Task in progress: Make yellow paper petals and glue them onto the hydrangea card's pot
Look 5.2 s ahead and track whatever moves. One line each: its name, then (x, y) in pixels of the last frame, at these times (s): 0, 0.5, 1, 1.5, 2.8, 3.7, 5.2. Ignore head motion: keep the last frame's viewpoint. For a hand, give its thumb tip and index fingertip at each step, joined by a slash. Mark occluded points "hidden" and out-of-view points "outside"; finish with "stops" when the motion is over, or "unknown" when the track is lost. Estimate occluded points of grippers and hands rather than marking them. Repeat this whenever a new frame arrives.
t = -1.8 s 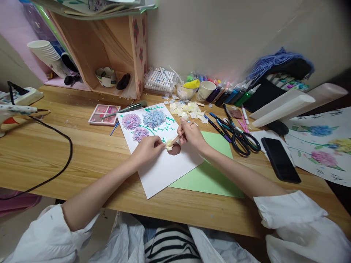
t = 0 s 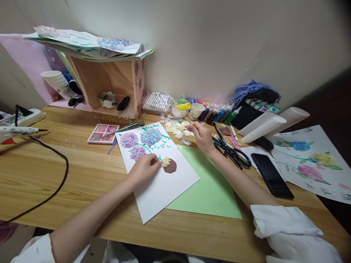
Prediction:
wooden craft stick: (196, 126) (192, 140) (183, 169) (187, 174) (182, 161) (198, 149) (186, 160)
yellow paper petal: hidden (180, 147) (169, 168) (166, 170) (167, 165) hidden hidden
yellow paper petal: hidden hidden (179, 149) (179, 149) (179, 149) (179, 149) (173, 164)
left hand: (162, 161)/(159, 167) (165, 157)/(163, 164) (169, 166)/(166, 170) (164, 168)/(163, 171) (161, 157)/(158, 165) (160, 157)/(158, 165) (171, 164)/(170, 167)
right hand: (190, 126)/(187, 128) (185, 146)/(187, 149) (179, 179)/(176, 178) (194, 169)/(185, 183) (177, 151)/(182, 170) (199, 138)/(194, 155) (175, 164)/(180, 162)

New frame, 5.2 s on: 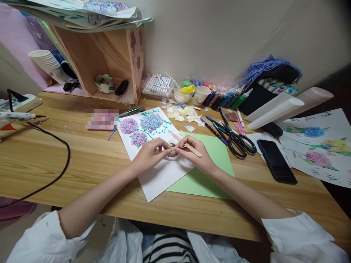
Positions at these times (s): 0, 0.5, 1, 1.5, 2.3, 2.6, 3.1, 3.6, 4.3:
wooden craft stick: (188, 145) (192, 157) (184, 155) (182, 146) (180, 140) (202, 126) (193, 131) (191, 143) (187, 158)
yellow paper petal: (173, 149) (169, 156) (168, 152) (166, 148) (166, 148) hidden hidden hidden hidden
yellow paper petal: hidden hidden hidden hidden hidden (181, 130) (182, 131) (172, 156) (169, 153)
left hand: (172, 150)/(170, 153) (165, 153)/(163, 156) (164, 150)/(162, 152) (161, 146)/(159, 151) (161, 147)/(159, 152) (161, 146)/(159, 152) (162, 144)/(160, 150) (169, 155)/(168, 158) (164, 152)/(162, 155)
right hand: (176, 149)/(181, 148) (197, 146)/(187, 163) (185, 148)/(182, 162) (182, 133)/(179, 149) (174, 129)/(176, 147) (197, 123)/(190, 128) (184, 133)/(185, 132) (186, 141)/(181, 143) (184, 155)/(179, 163)

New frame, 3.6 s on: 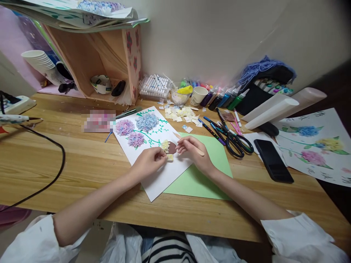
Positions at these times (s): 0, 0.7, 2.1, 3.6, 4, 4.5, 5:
wooden craft stick: (189, 144) (185, 159) (178, 118) (188, 155) (192, 156) (187, 157) (175, 136)
yellow paper petal: hidden hidden (172, 115) (168, 157) (168, 154) (166, 153) (166, 151)
left hand: (167, 157)/(167, 160) (162, 153)/(160, 156) (157, 147)/(157, 152) (165, 158)/(164, 161) (163, 154)/(162, 156) (164, 151)/(161, 154) (160, 145)/(158, 151)
right hand: (184, 142)/(179, 144) (182, 156)/(177, 165) (175, 121)/(174, 121) (186, 147)/(180, 161) (191, 148)/(184, 162) (184, 152)/(181, 164) (166, 126)/(171, 144)

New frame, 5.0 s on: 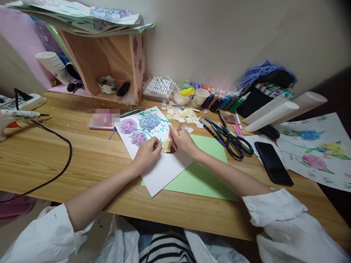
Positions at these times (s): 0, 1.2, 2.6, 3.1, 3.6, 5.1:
wooden craft stick: (176, 134) (192, 132) (189, 151) (191, 151) (191, 150) (183, 149)
yellow paper petal: hidden (175, 135) (169, 152) (170, 154) (169, 152) (166, 150)
left hand: (161, 143)/(159, 149) (162, 141)/(165, 142) (167, 153)/(165, 156) (167, 154)/(166, 157) (167, 152)/(165, 154) (163, 143)/(163, 148)
right hand: (168, 125)/(172, 142) (179, 134)/(181, 133) (187, 144)/(180, 155) (190, 143)/(184, 157) (191, 142)/(183, 155) (176, 139)/(179, 155)

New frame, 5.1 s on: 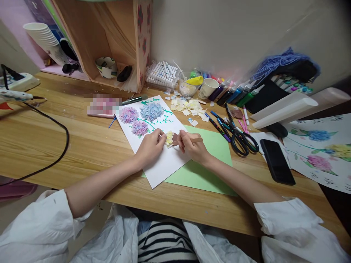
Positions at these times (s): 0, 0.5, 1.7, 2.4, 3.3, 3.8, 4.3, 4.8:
wooden craft stick: (188, 142) (184, 131) (184, 109) (187, 134) (188, 148) (186, 146) (183, 137) (191, 116)
yellow paper petal: hidden hidden (175, 105) (168, 135) (165, 145) (165, 144) (165, 145) hidden
left hand: (165, 135)/(165, 140) (166, 135)/(166, 140) (121, 105)/(121, 100) (164, 128)/(164, 140) (164, 146)/(161, 149) (155, 129)/(150, 141) (153, 127)/(151, 140) (154, 125)/(148, 138)
right hand: (180, 131)/(182, 148) (175, 122)/(179, 139) (179, 108)/(179, 109) (177, 139)/(177, 140) (186, 142)/(182, 154) (180, 139)/(180, 151) (178, 126)/(179, 142) (187, 116)/(186, 116)

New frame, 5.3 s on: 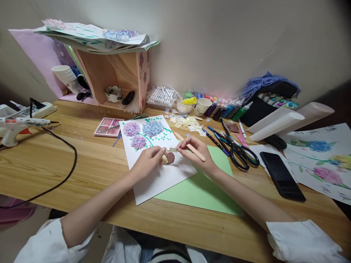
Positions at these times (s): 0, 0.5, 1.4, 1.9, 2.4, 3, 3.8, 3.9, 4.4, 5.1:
wooden craft stick: (190, 147) (192, 157) (184, 167) (184, 165) (185, 166) (174, 166) (179, 163) (179, 163) (180, 154) (173, 156)
yellow paper petal: (173, 150) (166, 172) (166, 163) (165, 160) (165, 161) (164, 159) (164, 159) (164, 160) (164, 159) hidden
left hand: (166, 148)/(168, 158) (167, 167)/(164, 170) (155, 147)/(152, 156) (154, 148)/(152, 156) stops
right hand: (180, 150)/(183, 149) (193, 153)/(180, 157) (182, 162)/(181, 173) (184, 158)/(181, 171) (184, 160)/(182, 172) (166, 160)/(173, 168) (174, 157)/(178, 168) (172, 160)/(178, 169) (174, 143)/(178, 159) (163, 150)/(171, 162)

